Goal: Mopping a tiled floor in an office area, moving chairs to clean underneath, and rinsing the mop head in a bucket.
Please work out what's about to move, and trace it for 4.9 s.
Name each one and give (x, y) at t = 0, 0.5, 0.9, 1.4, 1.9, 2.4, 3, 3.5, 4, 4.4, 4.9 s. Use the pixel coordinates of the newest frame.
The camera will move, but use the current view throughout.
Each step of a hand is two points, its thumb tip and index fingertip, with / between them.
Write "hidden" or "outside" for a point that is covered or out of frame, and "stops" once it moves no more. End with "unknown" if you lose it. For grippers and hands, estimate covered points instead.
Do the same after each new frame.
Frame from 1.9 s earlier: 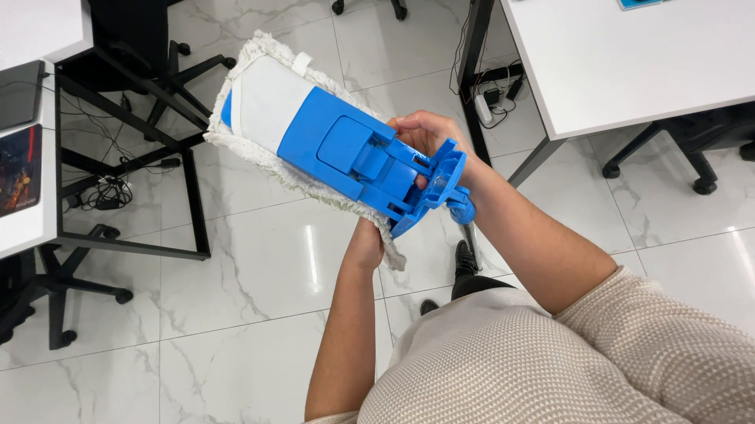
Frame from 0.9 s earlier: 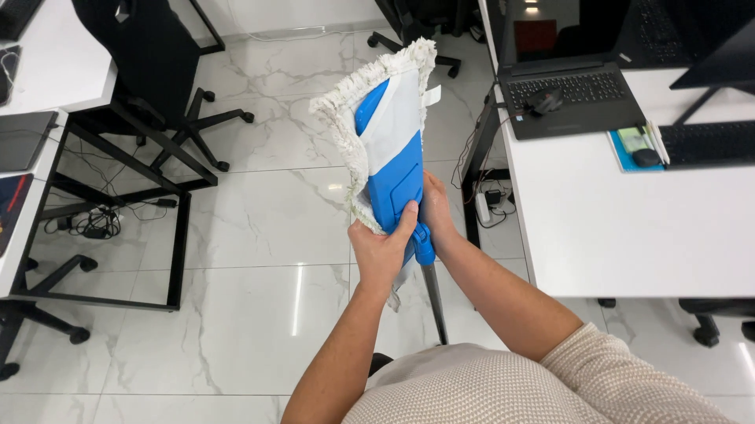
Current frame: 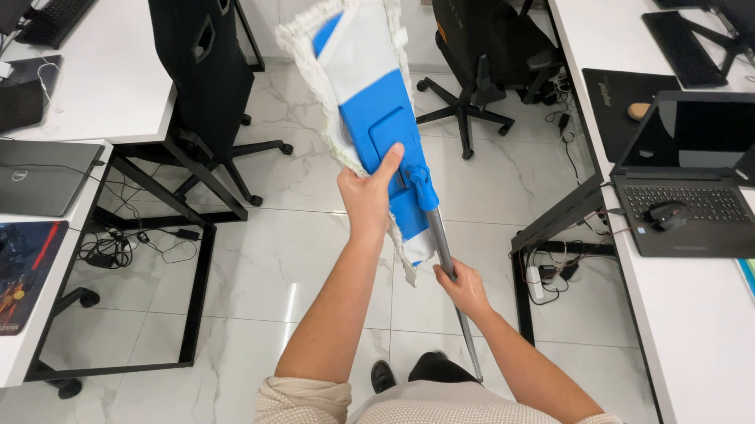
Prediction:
blue flat mop with grey handle: (415, 188) (357, 98) (366, 119) (368, 76) (357, 60) (343, 25) outside outside outside outside outside
left hand: (409, 147)/(378, 136) (335, 54)/(302, 52) (318, 72)/(314, 74) (328, 37)/(330, 40) outside outside outside outside outside outside outside
right hand: (435, 268)/(444, 281) (430, 242)/(446, 253) (410, 175)/(421, 183) (403, 125)/(409, 129) (418, 118)/(421, 134) (406, 64)/(412, 68) (314, 12)/(316, 9) outside outside outside/(323, 3) outside

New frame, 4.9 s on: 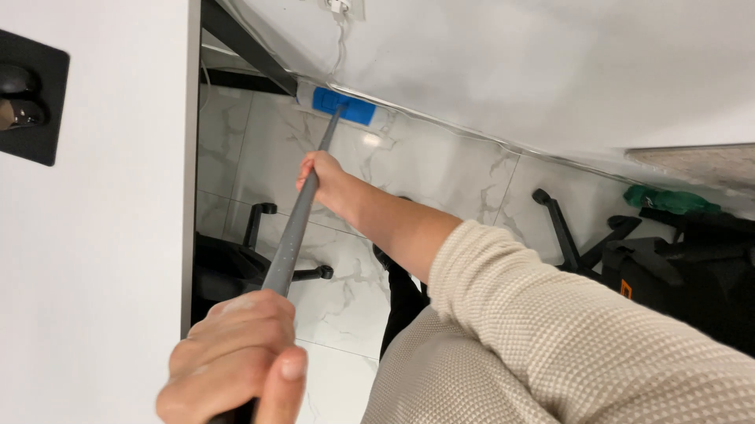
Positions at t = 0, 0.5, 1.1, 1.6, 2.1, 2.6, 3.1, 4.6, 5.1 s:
blue flat mop with grey handle: (342, 108) (424, 129) (450, 141) (296, 160) (188, 145) (206, 183) (231, 207) (199, 247) (186, 272)
black Sense7 Knight gaming chair: (224, 280) (224, 280) (224, 280) (224, 280) (224, 280) outside outside hidden (419, 368)
left hand: (255, 354)/(231, 414) (186, 285)/(113, 290) (295, 301)/(266, 343) outside (324, 230)/(332, 264) (239, 374)/(243, 417) (289, 398)/outside unknown
right hand: (310, 171)/(316, 164) (332, 178)/(335, 177) (395, 188)/(397, 183) (311, 197)/(308, 192) (264, 189)/(270, 194) (332, 216)/(331, 219) (395, 202)/(389, 190) (371, 157)/(337, 147) (381, 155)/(373, 147)

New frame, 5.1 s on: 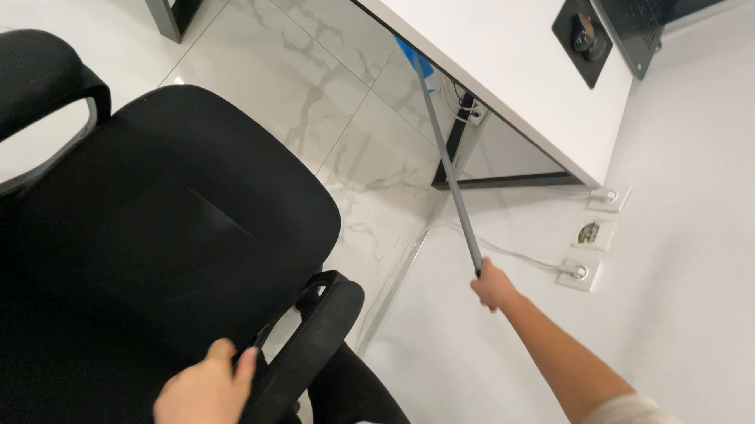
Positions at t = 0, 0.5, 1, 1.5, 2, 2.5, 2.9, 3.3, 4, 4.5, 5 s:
blue flat mop with grey handle: (418, 61) (358, 27) outside outside outside outside outside outside outside (183, 68) (97, 47)
left hand: (251, 355)/(230, 366) (277, 267)/(273, 258) (247, 270)/(249, 261) (254, 261)/(253, 251) (248, 251)/(252, 241) (254, 270)/(258, 260) (251, 267)/(255, 257) (244, 269)/(248, 260) (228, 263)/(233, 248) (245, 276)/(250, 259) (344, 360)/(330, 328)

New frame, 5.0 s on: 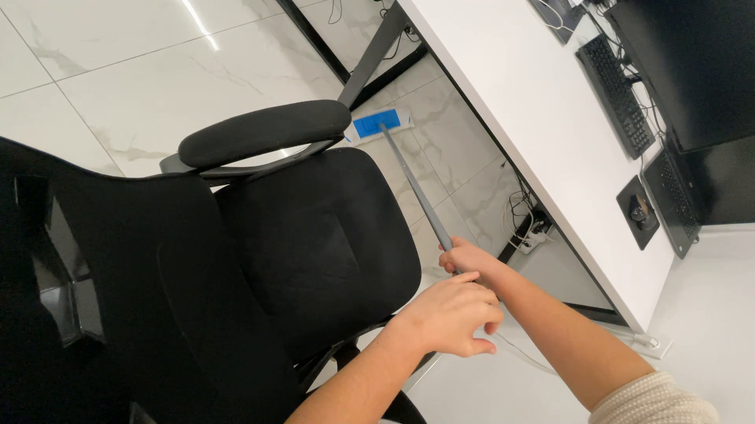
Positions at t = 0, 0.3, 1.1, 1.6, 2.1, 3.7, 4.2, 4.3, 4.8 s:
blue flat mop with grey handle: (381, 126) (384, 96) (455, 98) (496, 183) (519, 130) (628, 306) (496, 183) (480, 182) (588, 311)
left hand: (497, 349)/(488, 327) (448, 236)/(429, 247) (385, 165)/(394, 182) (488, 171)/(458, 183) (611, 111)/(562, 181) outside unknown
right hand: (442, 263)/(441, 254) (405, 218)/(410, 213) (409, 151)/(414, 153) (450, 223)/(458, 223) (413, 160)/(422, 159) (511, 305)/(516, 313) (455, 170)/(456, 173) (439, 162)/(437, 165) (475, 268)/(474, 279)

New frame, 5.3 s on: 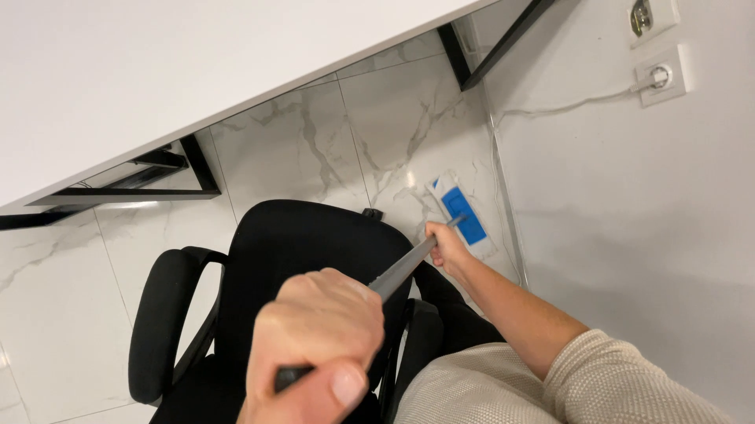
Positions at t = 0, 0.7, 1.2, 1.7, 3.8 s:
blue flat mop with grey handle: (461, 218) (223, 121) (295, 181) (433, 295) outside
black Sense7 Knight gaming chair: (254, 324) (254, 324) (254, 324) (254, 324) outside
left hand: (361, 374)/(323, 389) (272, 351)/(289, 357) outside (352, 336)/(363, 396) outside
right hand: (430, 239)/(442, 236) (257, 197)/(258, 189) (284, 226)/(293, 227) (438, 251)/(434, 263) (711, 367)/(706, 410)

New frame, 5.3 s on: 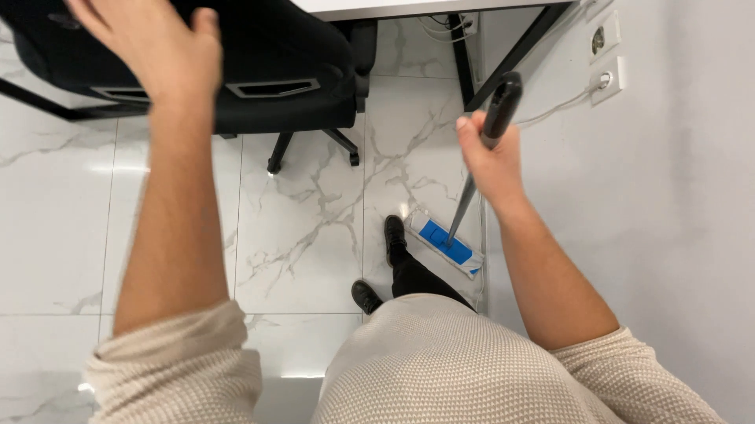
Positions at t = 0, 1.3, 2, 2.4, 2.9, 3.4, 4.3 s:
blue flat mop with grey handle: (448, 243) (415, 12) (496, 95) (455, 224) (348, 241) (211, 119) (104, 175)
right hand: (458, 124)/(473, 154) (368, 103)/(374, 114) (408, 145)/(412, 159) (386, 218)/(386, 233) (330, 241)/(333, 257) (238, 170)/(234, 181) (173, 209)/(181, 224)

